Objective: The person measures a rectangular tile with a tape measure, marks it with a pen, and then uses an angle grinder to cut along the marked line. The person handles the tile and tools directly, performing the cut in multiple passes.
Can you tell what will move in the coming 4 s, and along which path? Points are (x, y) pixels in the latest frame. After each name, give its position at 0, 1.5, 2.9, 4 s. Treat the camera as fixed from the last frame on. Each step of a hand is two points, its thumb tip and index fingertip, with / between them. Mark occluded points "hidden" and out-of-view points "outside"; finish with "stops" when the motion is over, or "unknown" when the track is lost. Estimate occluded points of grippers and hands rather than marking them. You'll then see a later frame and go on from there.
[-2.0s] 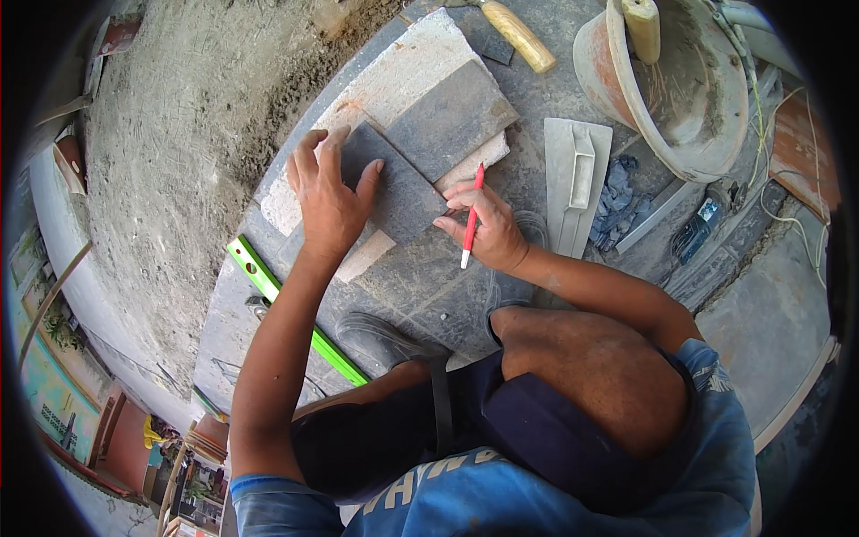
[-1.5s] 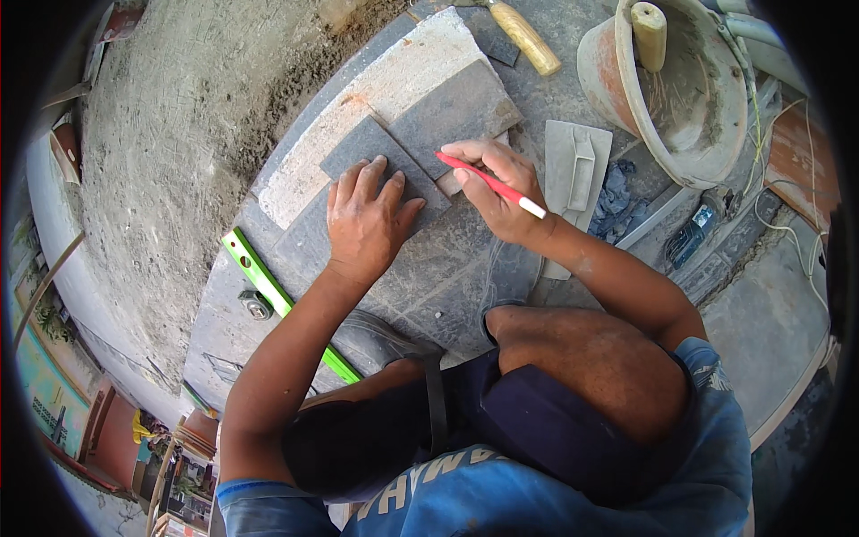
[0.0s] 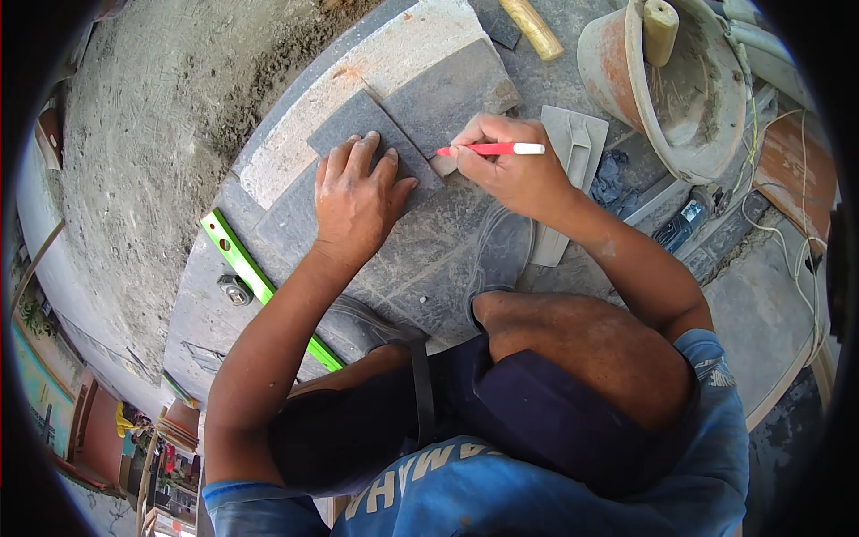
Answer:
small dark gray tile piece: (374, 145) (374, 138) (328, 287) (465, 249)
red pen with white end: (490, 149) (433, 110) (593, 177) (634, 286)
gray plastering float: (570, 168) (570, 168) (572, 196) (622, 280)
left hand: (405, 186)/(393, 155) (409, 183)/(395, 152) (350, 321)/(312, 269) (440, 312)/(493, 220)
right hand: (455, 159)/(465, 154) (405, 117)/(410, 109) (581, 188)/(585, 162) (625, 283)/(641, 276)

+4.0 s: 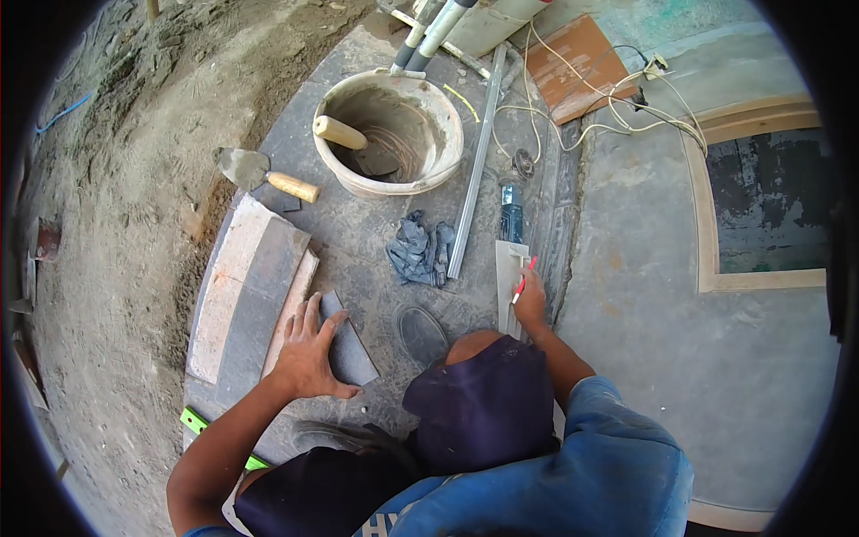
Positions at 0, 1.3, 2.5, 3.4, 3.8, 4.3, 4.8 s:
small dark gray tile piece: (344, 342) (411, 224) stops
red pen with white end: (523, 281) (428, 226) hidden hidden hidden hidden hidden
blue angle grinder: (511, 209) (511, 209) (470, 233) (356, 196) (334, 225) (355, 239) (363, 244)
gray plastering float: (510, 286) (527, 276) stops
left hand: (354, 393)/(342, 311) (359, 281)/(348, 257) (475, 306)/(449, 260) (434, 267)/(396, 210) (403, 274)/(348, 218) (290, 326)/(231, 318) (281, 323)/(239, 307)
right hand: (516, 286)/(521, 270) (436, 235)/(430, 210) (469, 262)/(482, 213) (342, 225)/(341, 205) (318, 277)/(298, 234) (351, 263)/(328, 231) (369, 279)/(350, 250)

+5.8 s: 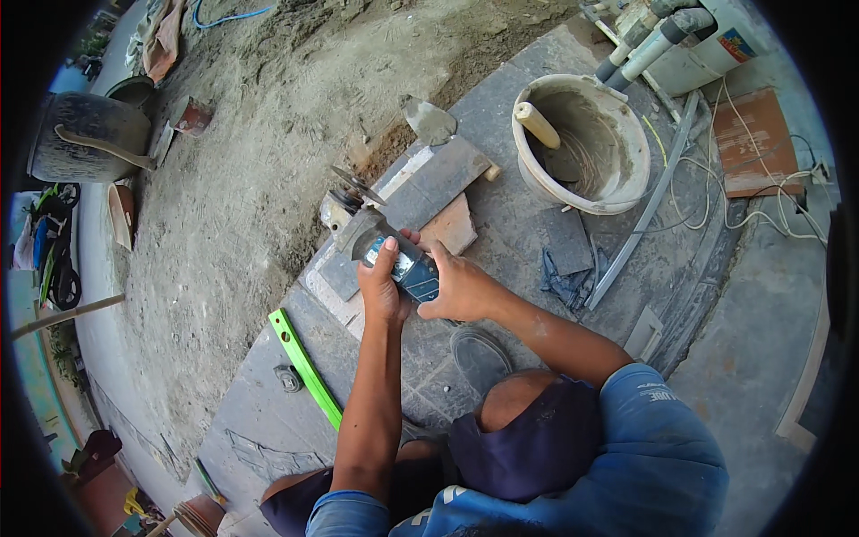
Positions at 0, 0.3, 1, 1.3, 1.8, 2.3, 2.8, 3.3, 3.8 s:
long gray rectangular tile: (413, 208) (413, 208) (413, 208) (413, 208) (413, 208) (413, 208) (427, 196) stops
blue angle grinder: (385, 251) (410, 262) (446, 275) (430, 284) (403, 229) (397, 222) (404, 217) stops
left hand: (392, 237)/(398, 232) (357, 271)/(401, 230) (425, 279)/(471, 249) (390, 293)/(454, 257) (384, 228)/(381, 210) (403, 213)/(389, 205) (384, 234)/(363, 214) (398, 249)/(364, 215) (399, 248)/(366, 217)
right hand: (420, 313)/(427, 247) (436, 328)/(427, 270) (474, 354)/(443, 297) (455, 357)/(440, 290) (424, 282)/(434, 242) (414, 260)/(429, 221) stops

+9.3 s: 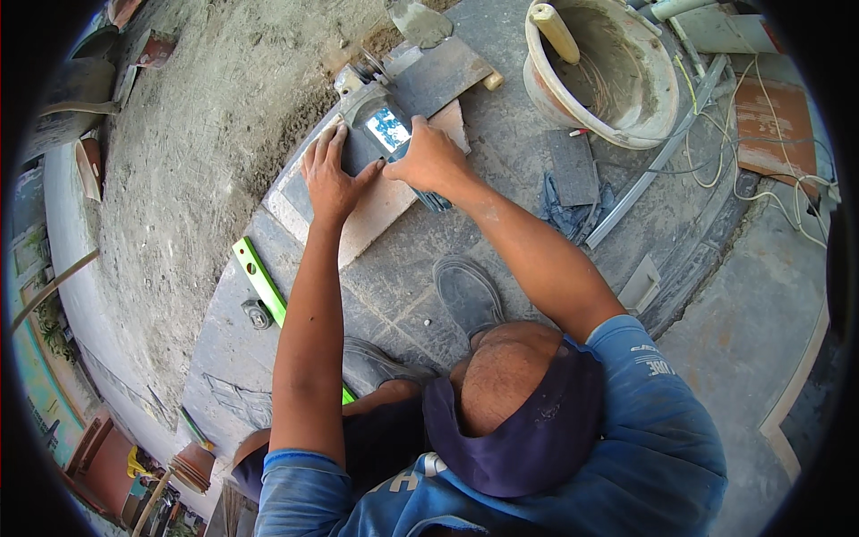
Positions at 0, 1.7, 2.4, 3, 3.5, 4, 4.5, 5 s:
blue angle grinder: (385, 126) (389, 129) (389, 129) (392, 132) (394, 135) (395, 137) (397, 139) (402, 145)

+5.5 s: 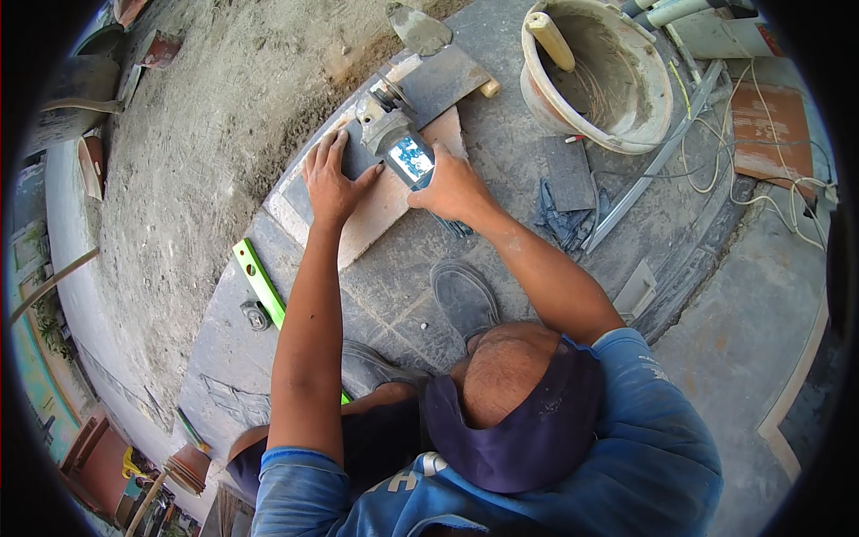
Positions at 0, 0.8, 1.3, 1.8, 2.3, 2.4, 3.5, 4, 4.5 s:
long gray rectangular tile: (420, 105) (425, 99) (422, 98) (392, 117) (362, 137) (358, 137) (408, 104) (408, 105) hidden
blue angle grinder: (407, 156) (415, 163) (422, 170) (433, 180) (418, 162) (411, 157) (393, 140) (392, 139) (396, 145)
right hand: (416, 199)/(439, 160) (425, 205)/(445, 168) (433, 213)/(454, 166) (444, 224)/(461, 184) (427, 205)/(447, 167) (422, 200)/(442, 163) (401, 183)/(426, 146) (400, 186)/(426, 145) (406, 192)/(430, 149)

